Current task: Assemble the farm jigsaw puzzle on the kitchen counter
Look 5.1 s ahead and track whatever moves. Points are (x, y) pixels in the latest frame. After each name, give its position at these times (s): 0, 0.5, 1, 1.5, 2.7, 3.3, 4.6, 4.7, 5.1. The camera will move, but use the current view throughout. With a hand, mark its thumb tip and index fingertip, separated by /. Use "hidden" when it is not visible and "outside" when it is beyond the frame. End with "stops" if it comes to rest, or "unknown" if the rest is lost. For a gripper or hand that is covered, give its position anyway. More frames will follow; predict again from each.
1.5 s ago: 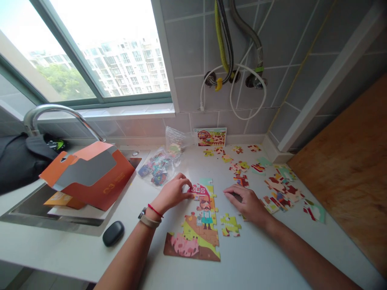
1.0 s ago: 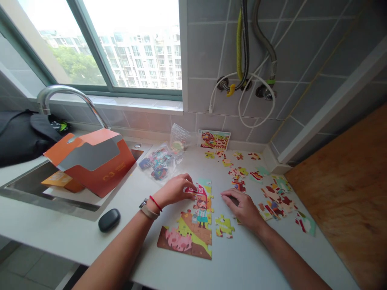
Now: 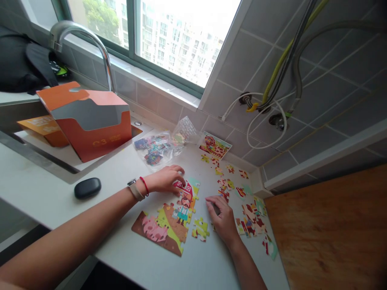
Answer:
red barn window puzzle piece: (179, 184) (179, 184) (180, 185) (181, 184) (181, 192) (177, 191) (202, 198) (209, 198) (228, 206)
left hand: (179, 195)/(185, 187) (180, 195)/(186, 187) (176, 193)/(179, 182) (174, 192)/(177, 185) (177, 201)/(176, 191) (176, 193)/(177, 182) (201, 198)/(199, 198) (200, 195)/(200, 193) (186, 184)/(190, 179)
right hand: (208, 203)/(204, 201) (194, 215)/(192, 201) (195, 215)/(192, 201) (194, 215)/(192, 201) (193, 215)/(191, 201) (194, 215)/(191, 201) (207, 205)/(207, 197) (216, 202)/(214, 194) (241, 197)/(245, 193)

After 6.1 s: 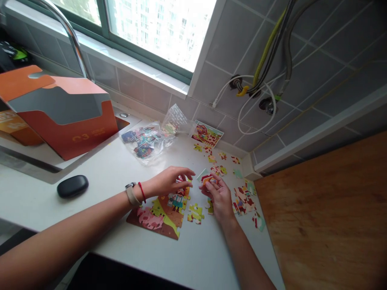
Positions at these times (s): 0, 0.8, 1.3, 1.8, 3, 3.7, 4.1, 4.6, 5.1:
red and orange barn roof puzzle piece: (206, 179) (175, 169) (177, 171) (177, 171) (180, 170) (177, 170) (179, 170) (178, 171) (184, 177)
left hand: (191, 183)/(194, 177) (172, 162)/(176, 161) (178, 171)/(180, 165) (178, 173)/(180, 170) (179, 171)/(182, 169) (173, 162)/(179, 161) (177, 172)/(179, 167) stops
right hand: (207, 182)/(211, 175) (196, 190)/(191, 189) (184, 201)/(182, 186) (183, 201)/(182, 186) (183, 202)/(182, 187) (183, 203)/(181, 186) (183, 203)/(182, 187) (182, 205)/(182, 187) (185, 206)/(185, 189)

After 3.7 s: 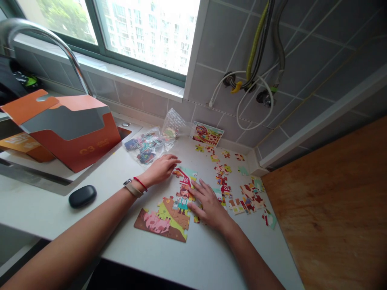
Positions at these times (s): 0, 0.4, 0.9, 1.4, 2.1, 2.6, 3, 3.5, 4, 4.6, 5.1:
red and orange barn roof puzzle piece: (178, 172) (181, 172) (179, 174) (186, 179) (186, 179) (186, 179) (186, 179) (186, 179) (186, 179) (186, 179) hidden
striped barn roof puzzle piece: hidden hidden hidden hidden hidden hidden hidden (257, 183) (239, 169) (203, 179) (188, 179)
left hand: (176, 165)/(182, 163) (180, 174)/(182, 169) (180, 175)/(181, 168) (181, 176)/(182, 169) (186, 180)/(186, 173) (187, 180)/(187, 173) (190, 183)/(190, 175) (191, 180)/(191, 172) (192, 177)/(194, 169) (199, 192)/(202, 172) (186, 186)/(188, 175)
right hand: (188, 205)/(186, 188) (188, 205)/(186, 189) (188, 207)/(186, 189) (191, 207)/(190, 191) (257, 195)/(249, 184) (258, 191)/(254, 186) (260, 196)/(251, 186) (257, 191)/(257, 187) (241, 173)/(238, 161) (206, 180)/(208, 184) (212, 177)/(208, 180)

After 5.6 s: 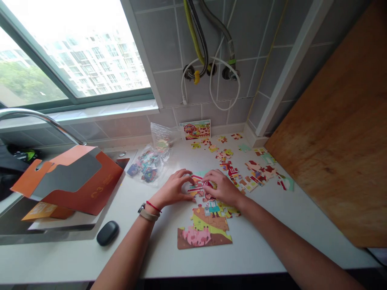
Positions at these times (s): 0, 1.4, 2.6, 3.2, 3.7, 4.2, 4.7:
green tractor puzzle piece: (230, 187) (230, 187) (230, 187) (230, 187) (235, 190) (241, 194) (247, 198)
left hand: (195, 202)/(194, 185) (197, 194)/(199, 183) (202, 191)/(202, 182) (204, 188)/(204, 180) stops
right hand: (203, 186)/(200, 183) (201, 189)/(198, 185) (219, 167)/(213, 166) (245, 169)/(242, 166) (244, 221)/(234, 208) (237, 216)/(229, 193) (256, 216)/(248, 195)

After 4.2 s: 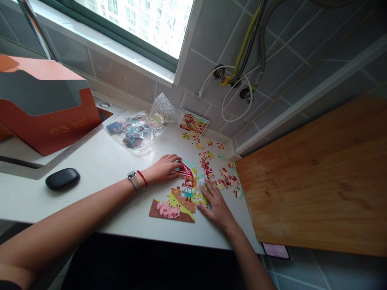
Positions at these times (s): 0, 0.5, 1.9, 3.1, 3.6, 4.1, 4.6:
red barn window puzzle piece: (209, 172) (209, 172) hidden (211, 164) (212, 163) (206, 163) (193, 172)
dark red puzzle piece: hidden hidden hidden (205, 161) (206, 159) (203, 157) (172, 164)
green tractor puzzle piece: (210, 190) (213, 194) hidden (214, 179) stops
left hand: (182, 175)/(183, 169) (180, 174)/(183, 170) (180, 178)/(183, 169) (181, 178)/(185, 169) (181, 178)/(185, 169) (183, 161)/(184, 159) (178, 158)/(178, 160)
right hand: (199, 205)/(200, 186) (213, 209)/(214, 193) (204, 175)/(202, 168) (207, 165)/(209, 157) (206, 164)/(209, 155) (206, 161)/(206, 161) (194, 166)/(194, 170)

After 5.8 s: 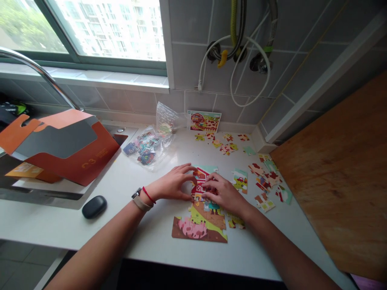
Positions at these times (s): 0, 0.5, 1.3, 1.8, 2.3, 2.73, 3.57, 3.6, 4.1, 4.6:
red barn window puzzle piece: (198, 188) (188, 180) (186, 175) (186, 176) stops
dark red puzzle piece: hidden (180, 179) (178, 174) (179, 175) hidden hidden (173, 172) (174, 172) (171, 166) (175, 169)
left hand: (191, 199)/(197, 185) (182, 190)/(183, 180) (178, 182)/(180, 175) (178, 183)/(181, 176) (190, 188)/(192, 175) (189, 187)/(190, 178) (175, 184)/(180, 174) (174, 183)/(179, 174) (171, 168)/(176, 163) (177, 169)/(182, 166)

